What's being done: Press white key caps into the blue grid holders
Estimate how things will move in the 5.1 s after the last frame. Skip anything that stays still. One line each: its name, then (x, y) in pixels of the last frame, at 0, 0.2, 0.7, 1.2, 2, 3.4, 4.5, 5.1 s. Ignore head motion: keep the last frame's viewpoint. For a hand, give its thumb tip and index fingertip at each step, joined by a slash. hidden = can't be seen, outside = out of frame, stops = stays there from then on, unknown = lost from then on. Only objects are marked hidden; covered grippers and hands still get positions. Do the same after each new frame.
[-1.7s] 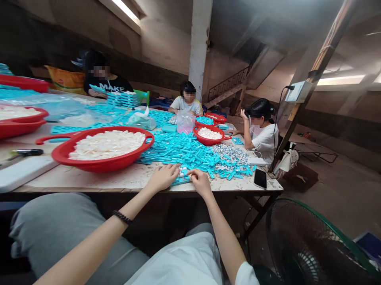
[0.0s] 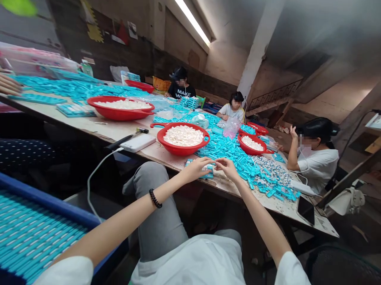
blue grid holder filled with white and blue key caps: (201, 168) (202, 169) (201, 169) (200, 169) (199, 169) (201, 182) (204, 213) (208, 226)
left hand: (211, 169)/(216, 163) (211, 169)/(214, 166) (211, 173)/(211, 171) (208, 177)/(211, 174) (204, 179)/(212, 175) (201, 193)/(211, 179) (208, 217)/(199, 210) (210, 234)/(199, 225)
right hand: (216, 163)/(215, 162) (214, 166)/(212, 165) (212, 174)/(210, 172) (212, 175)/(209, 174) (214, 178)/(207, 175) (210, 189)/(203, 197) (220, 211)/(217, 200) (223, 230)/(221, 213)

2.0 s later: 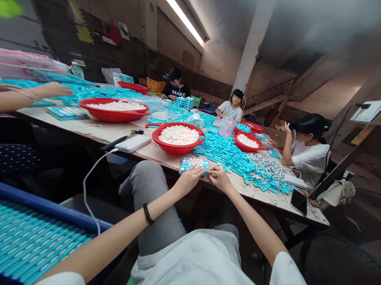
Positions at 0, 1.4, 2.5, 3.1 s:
blue grid holder filled with white and blue key caps: (194, 166) (196, 178) (198, 205) (201, 216)
left hand: (200, 176)/(208, 172) (197, 190)/(206, 176) (203, 210)/(194, 204) (204, 224)/(193, 217)
right hand: (209, 175)/(203, 173) (205, 185)/(199, 193) (214, 203)/(211, 194) (216, 219)/(214, 205)

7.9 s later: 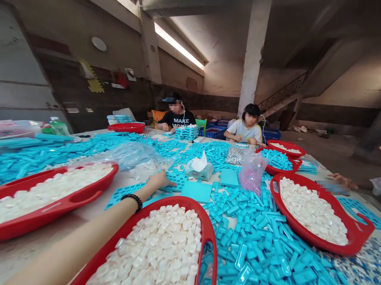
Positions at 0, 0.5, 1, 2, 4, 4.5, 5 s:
empty blue grid holder: (174, 180) (171, 174) outside hidden hidden hidden hidden
left hand: (176, 184)/(165, 173) (173, 170)/(164, 163) unknown

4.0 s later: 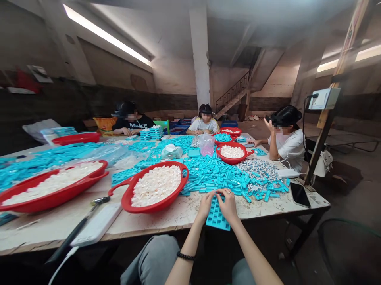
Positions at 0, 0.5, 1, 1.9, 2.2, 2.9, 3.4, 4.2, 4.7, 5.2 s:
left hand: (215, 190)/(218, 192) (219, 192)/(221, 193) (217, 191)/(217, 196) (217, 190)/(215, 197) (217, 191)/(216, 195) (214, 190)/(214, 197) (213, 190)/(212, 198) (213, 190)/(214, 194) (213, 190)/(214, 191) (209, 190)/(213, 190)
right hand: (218, 192)/(215, 192) (220, 196)/(216, 190) (226, 195)/(223, 189) (225, 197)/(223, 191) (225, 196)/(222, 190) (204, 177)/(202, 179) (202, 179)/(201, 178) (217, 185)/(218, 184) (220, 194)/(215, 189) (215, 193)/(213, 189)

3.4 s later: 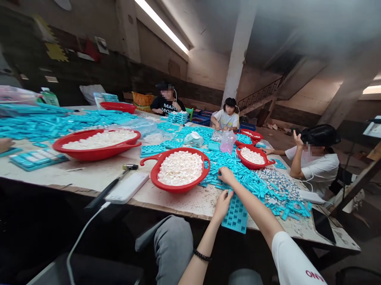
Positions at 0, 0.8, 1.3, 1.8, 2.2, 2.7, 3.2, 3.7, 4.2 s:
left hand: (233, 191)/(229, 198) (232, 190)/(231, 194) (232, 190)/(231, 191) (226, 188)/(229, 189) (229, 188)/(232, 189) (230, 189)/(233, 190) (235, 190)/(235, 195) stops
right hand: (219, 175)/(218, 174) (239, 187)/(239, 186) (238, 196)/(234, 190) (235, 194)/(233, 189) (233, 196)/(230, 190) stops

